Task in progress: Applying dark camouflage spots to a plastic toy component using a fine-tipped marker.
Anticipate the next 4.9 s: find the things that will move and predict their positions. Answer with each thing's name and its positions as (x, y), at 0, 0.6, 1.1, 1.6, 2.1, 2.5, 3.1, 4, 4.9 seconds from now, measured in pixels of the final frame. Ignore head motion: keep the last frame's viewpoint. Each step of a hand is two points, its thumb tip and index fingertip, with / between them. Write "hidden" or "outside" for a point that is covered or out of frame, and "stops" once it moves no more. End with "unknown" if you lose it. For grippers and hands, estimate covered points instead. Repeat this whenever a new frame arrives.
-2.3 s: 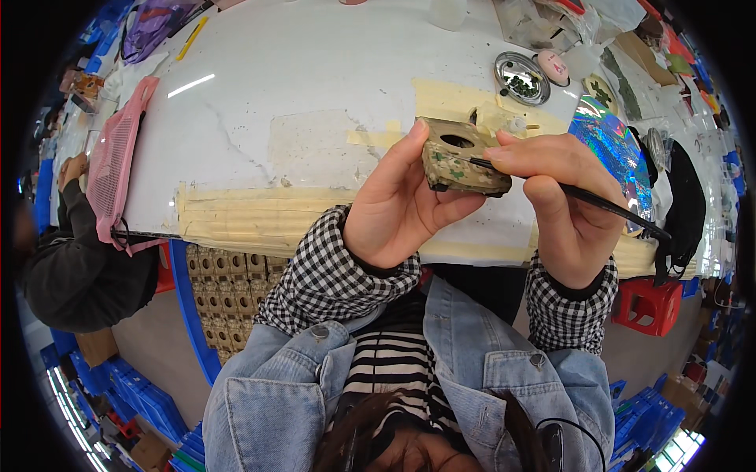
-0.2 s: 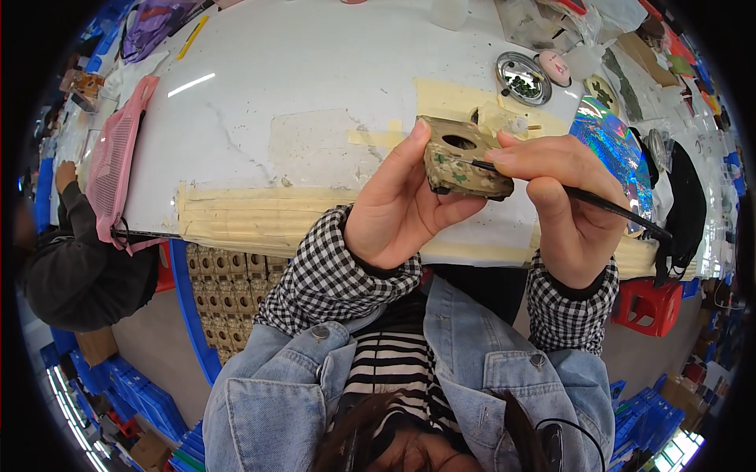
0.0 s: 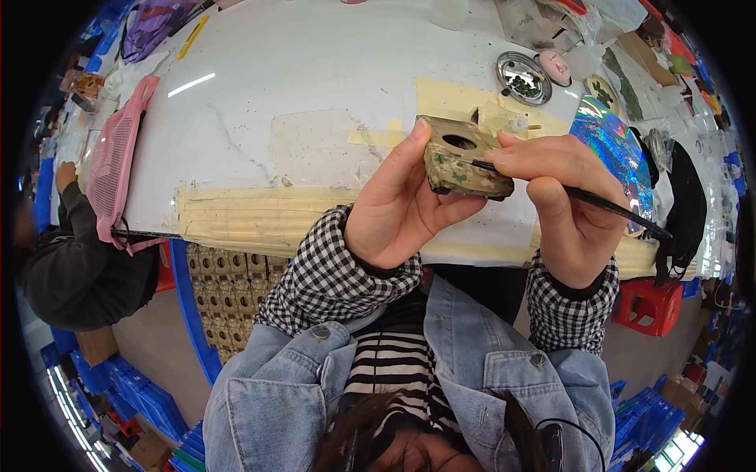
camouflage toy tank hull: hidden (466, 159) (464, 158) (465, 158) (460, 159) (451, 157) (453, 158) hidden (439, 151)
black tweezers: hidden (579, 191) (578, 189) (577, 189) (618, 176) (605, 187) (580, 171) (575, 185) (569, 162)
small yellow-handled needle applicator: (533, 126) (533, 126) (533, 126) (533, 126) (533, 126) (533, 126) (541, 126) (527, 155) (538, 117)

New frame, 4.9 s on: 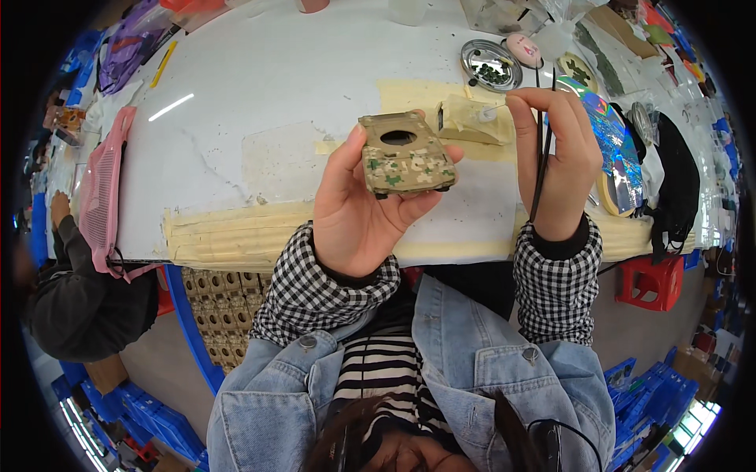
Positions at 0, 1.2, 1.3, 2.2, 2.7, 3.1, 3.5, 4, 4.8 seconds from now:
camouflage toy tank hull: (404, 153) (387, 156) (386, 156) (387, 158) (429, 185) (426, 187) (427, 179) (399, 172) (410, 218)
black tweezers: (542, 147) (540, 236) (539, 237) (536, 239) (570, 175) (569, 151) (573, 134) (570, 87) (554, 79)
left hand: (349, 130)/(423, 116) (336, 129)/(415, 115) (335, 130)/(414, 115) (336, 130)/(414, 116) (377, 137)/(442, 124) (379, 142)/(448, 123) (372, 136)/(445, 125) (329, 132)/(426, 115) (328, 174)/(446, 128)
right hand: (515, 102)/(523, 99) (505, 236)/(507, 219) (505, 236)/(506, 219) (505, 234)/(506, 217) (549, 169)/(533, 172) (562, 141)/(533, 144) (575, 128)/(527, 137) (562, 78)/(520, 103) (550, 71)/(513, 92)

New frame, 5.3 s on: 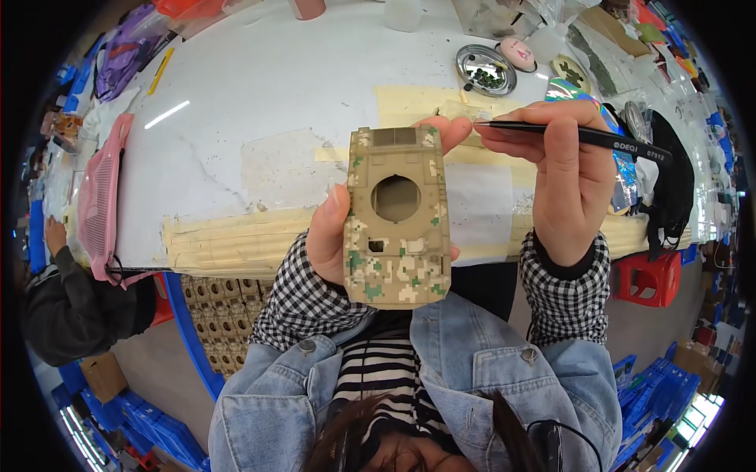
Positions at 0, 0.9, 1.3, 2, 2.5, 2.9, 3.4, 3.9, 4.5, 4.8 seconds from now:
camouflage toy tank hull: (397, 217) (396, 219) (399, 219) (414, 181) (415, 175) (414, 174) (413, 175) (412, 172) stops
black tweezers: (575, 133) (560, 131) (561, 129) (571, 207) (566, 211) (564, 211) (557, 220) (556, 233) (529, 276) (525, 277)
left hand: (307, 164)/(427, 117) (296, 182)/(426, 114) (299, 183)/(429, 116) (329, 144)/(429, 120) (335, 140)/(427, 121) (333, 139)/(431, 124) (334, 139)/(425, 121) (337, 139)/(426, 124) (332, 140)/(428, 127) (327, 142)/(429, 128)
right hand: (565, 121)/(526, 112) (557, 114)/(514, 110) (557, 114)/(513, 111) (518, 226)/(495, 179) (500, 235)/(480, 188) (496, 232)/(476, 188) (493, 244)/(472, 193) (465, 248)/(467, 198) (450, 264)/(457, 220) (445, 267)/(456, 221)

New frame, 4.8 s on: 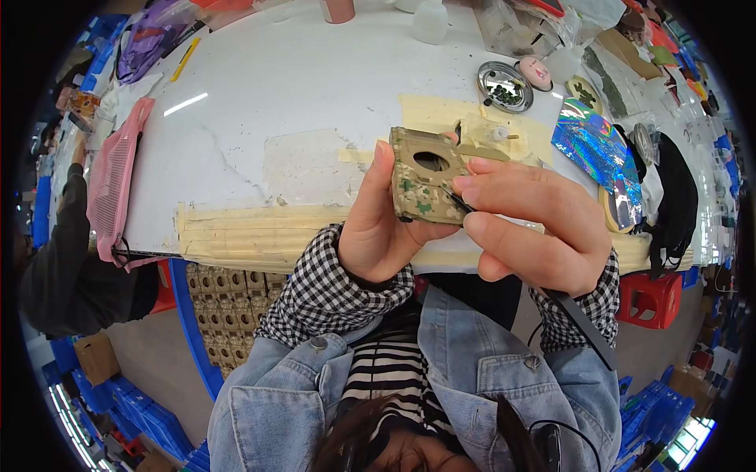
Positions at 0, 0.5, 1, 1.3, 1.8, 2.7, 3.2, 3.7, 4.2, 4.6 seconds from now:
camouflage toy tank hull: (430, 176) (431, 176) (432, 176) (433, 174) (428, 170) (430, 172) (430, 173) (428, 173) (411, 164) (404, 168)
black tweezers: (539, 278) (543, 278) (553, 263) (621, 198) (549, 163) (559, 184) (555, 184) (598, 175) (554, 161) (556, 241)
small yellow-handled needle applicator: (512, 137) (512, 137) (512, 137) (512, 137) (512, 137) (501, 164) (498, 163) (551, 133) (514, 131) (514, 131)
right hand: (465, 267)/(480, 223) (468, 268)/(481, 222) (494, 275)/(496, 211) (581, 183)/(571, 149) (524, 139)/(530, 127) (518, 152)/(513, 146) (516, 150)/(510, 147) (567, 126)/(560, 122) (529, 128)/(540, 108) (530, 239)/(526, 221)

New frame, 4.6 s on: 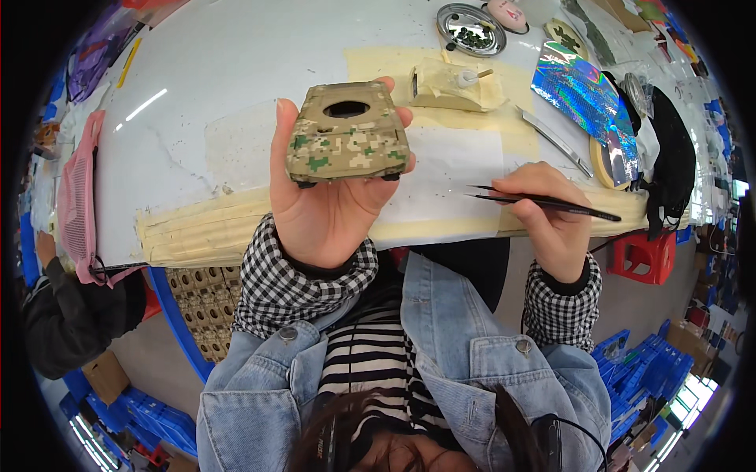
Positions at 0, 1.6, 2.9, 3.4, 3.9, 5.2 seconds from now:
camouflage toy tank hull: (348, 131) hidden (387, 169) (386, 183) (384, 198) (387, 198)
black tweezers: (545, 202) (525, 168) (583, 100) (556, 65) (548, 56) (545, 67)
right hand: (513, 200)/(507, 179) (492, 173)/(485, 176) (541, 107)/(530, 109) (523, 68)/(503, 82) (541, 39)/(498, 58) (539, 50)/(495, 53)

